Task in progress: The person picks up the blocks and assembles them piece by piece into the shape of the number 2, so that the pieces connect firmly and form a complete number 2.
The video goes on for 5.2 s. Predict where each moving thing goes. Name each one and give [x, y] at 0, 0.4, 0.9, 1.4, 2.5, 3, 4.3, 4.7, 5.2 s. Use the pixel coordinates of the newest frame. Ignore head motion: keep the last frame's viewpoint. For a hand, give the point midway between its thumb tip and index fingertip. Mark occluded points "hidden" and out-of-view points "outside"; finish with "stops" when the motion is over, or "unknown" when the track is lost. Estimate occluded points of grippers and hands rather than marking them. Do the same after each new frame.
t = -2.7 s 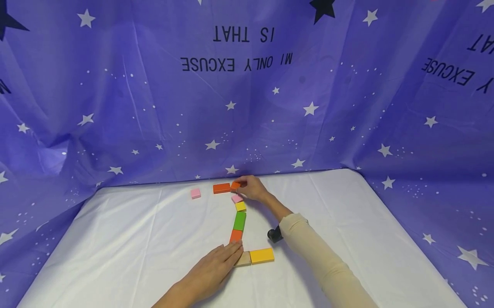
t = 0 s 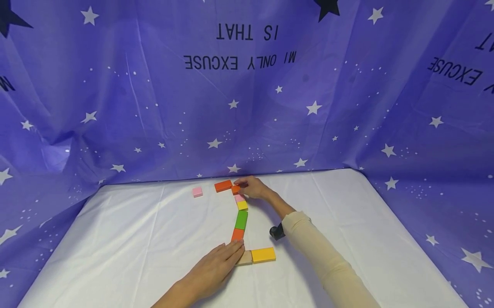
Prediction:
left hand: [238, 259] [238, 259] [238, 259] [238, 259] [238, 259] [238, 259] [238, 259] [239, 253] [221, 197]
right hand: [235, 189] [235, 190] [234, 188] [233, 189] [232, 190] [231, 190] [232, 200] stops

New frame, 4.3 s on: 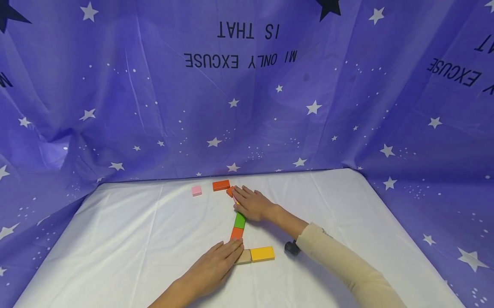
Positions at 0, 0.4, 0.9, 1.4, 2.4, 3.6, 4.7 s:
left hand: [237, 258] [238, 252] [220, 196] [220, 183] [213, 190] [209, 187] [196, 191]

